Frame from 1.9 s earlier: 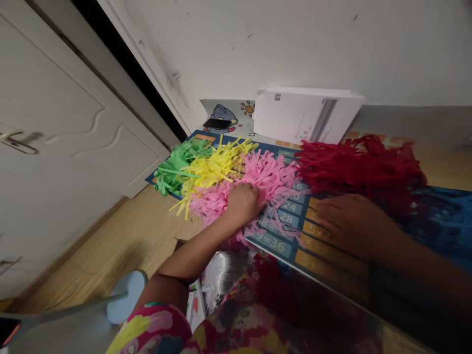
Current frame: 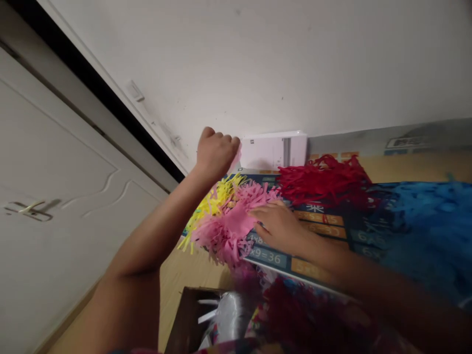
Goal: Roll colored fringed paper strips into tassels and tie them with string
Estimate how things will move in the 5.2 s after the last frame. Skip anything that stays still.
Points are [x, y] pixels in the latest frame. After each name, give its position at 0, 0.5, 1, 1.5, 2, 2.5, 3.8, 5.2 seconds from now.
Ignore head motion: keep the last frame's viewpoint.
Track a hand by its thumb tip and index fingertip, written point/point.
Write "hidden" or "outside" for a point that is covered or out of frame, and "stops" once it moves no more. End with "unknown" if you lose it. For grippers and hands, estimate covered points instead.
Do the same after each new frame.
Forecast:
pink fringed paper strip: [233, 169] [266, 190] [323, 228] [331, 238] [325, 240] [326, 239] [329, 236] [323, 232]
left hand: [230, 146]/[232, 150] [260, 176]/[268, 172] [327, 243]/[334, 235] [320, 247]/[328, 241] [308, 243]/[309, 242] [304, 229]/[306, 230] [311, 239]/[314, 234] [312, 231]/[313, 233]
right hand: [255, 222]/[246, 216] [252, 191]/[245, 181] unknown

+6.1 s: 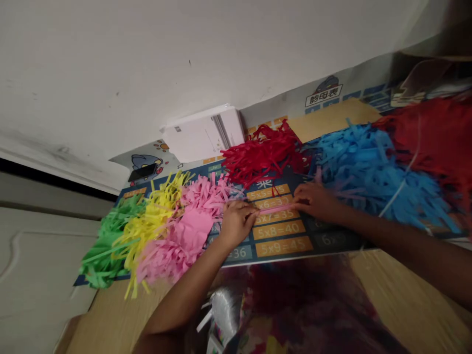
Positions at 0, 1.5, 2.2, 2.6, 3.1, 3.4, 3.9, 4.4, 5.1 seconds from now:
pink fringed paper strip: [275, 209] [273, 208] [275, 210] [276, 211] [272, 209] [284, 253] [290, 280] [266, 267] [263, 270]
left hand: [257, 212]/[258, 213] [267, 210]/[266, 209] [260, 215]/[260, 215] [259, 212]/[258, 214] [269, 216]/[272, 214] [274, 267]/[285, 261] [281, 255]/[284, 258] [259, 238]/[262, 243] [259, 228]/[260, 230]
right hand: [290, 204]/[293, 206] [277, 206]/[281, 205] [290, 205]/[292, 206] [289, 206]/[292, 206] [276, 213]/[280, 217] [284, 260]/[289, 265] [283, 255]/[285, 245] [290, 172]/[287, 172] [281, 204]/[278, 201]

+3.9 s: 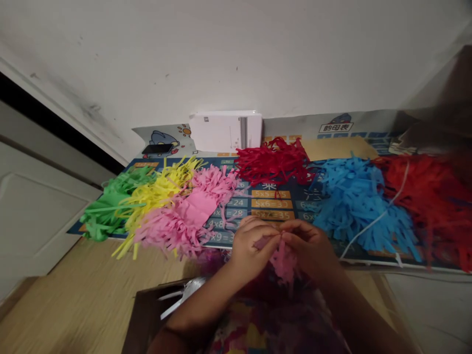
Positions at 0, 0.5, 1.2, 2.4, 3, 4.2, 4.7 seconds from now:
pink fringed paper strip: [282, 256] [265, 243] [258, 249] [269, 257] [269, 260] [268, 258] [266, 255]
left hand: [280, 234]/[281, 239] [264, 218]/[263, 226] [264, 213]/[262, 218] [277, 222]/[274, 226] [282, 223]/[286, 226] [289, 236]/[288, 232] [285, 232]/[284, 227]
right hand: [281, 235]/[282, 232] [295, 181]/[292, 181] [284, 202]/[281, 200] [286, 225]/[278, 224] [290, 223]/[289, 228] [288, 233]/[289, 233] [289, 230]/[289, 232]

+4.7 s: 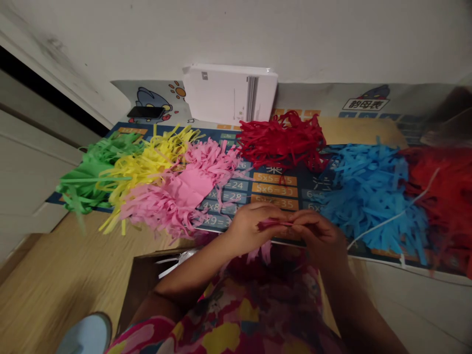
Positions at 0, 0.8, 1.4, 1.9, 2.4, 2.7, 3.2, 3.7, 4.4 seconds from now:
pink fringed paper strip: [264, 250] [279, 240] [276, 239] [278, 238] [281, 236] [266, 235] [251, 245] [249, 243] [254, 242]
white string: [406, 209] [406, 209] [406, 209] [406, 209] [401, 206] [398, 204] [274, 202] [270, 211] [271, 214]
left hand: [290, 228]/[289, 222] [291, 220]/[296, 220] [291, 220]/[299, 219] [294, 219]/[292, 222] [294, 218]/[295, 222] [283, 209]/[278, 212] [258, 205]/[251, 204] [255, 206]/[249, 205] [262, 208]/[254, 207]
right hand: [292, 224]/[293, 227] [297, 220]/[297, 222] [297, 220]/[297, 221] [308, 215]/[306, 214] unknown

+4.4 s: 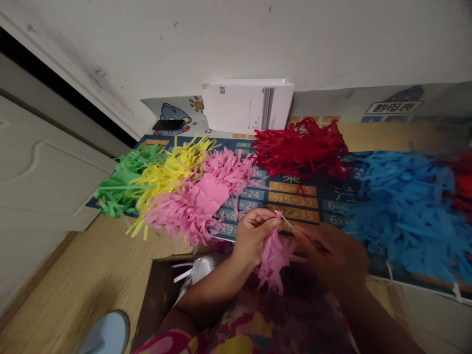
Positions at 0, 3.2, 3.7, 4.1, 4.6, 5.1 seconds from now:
yellow fringed paper strip: [171, 175] [166, 174] [165, 175] [154, 171] stops
left hand: [283, 220]/[273, 218] [183, 164]/[175, 169] [179, 162]/[176, 166] [166, 156]/[160, 160] [167, 154]/[154, 159] [170, 154]/[158, 156]

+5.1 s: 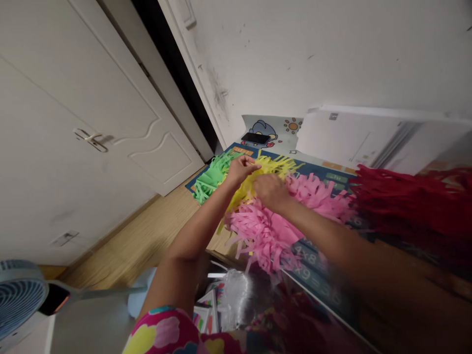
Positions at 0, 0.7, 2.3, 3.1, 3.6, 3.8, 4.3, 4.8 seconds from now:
yellow fringed paper strip: [251, 180] [243, 178] [447, 292] [436, 294] [423, 287] [424, 288] [456, 299] [434, 285]
left hand: [265, 164]/[253, 162] [232, 162]/[236, 162] [434, 316]/[448, 314] [393, 277]/[391, 271] [391, 261]/[380, 258] [391, 260]/[380, 259] [414, 296]/[402, 284] [405, 279]/[395, 276]
right hand: [260, 185]/[258, 185] [251, 195]/[254, 191] outside outside/[465, 306] [467, 295]/[463, 303] [464, 294]/[464, 303] outside outside/[446, 288]

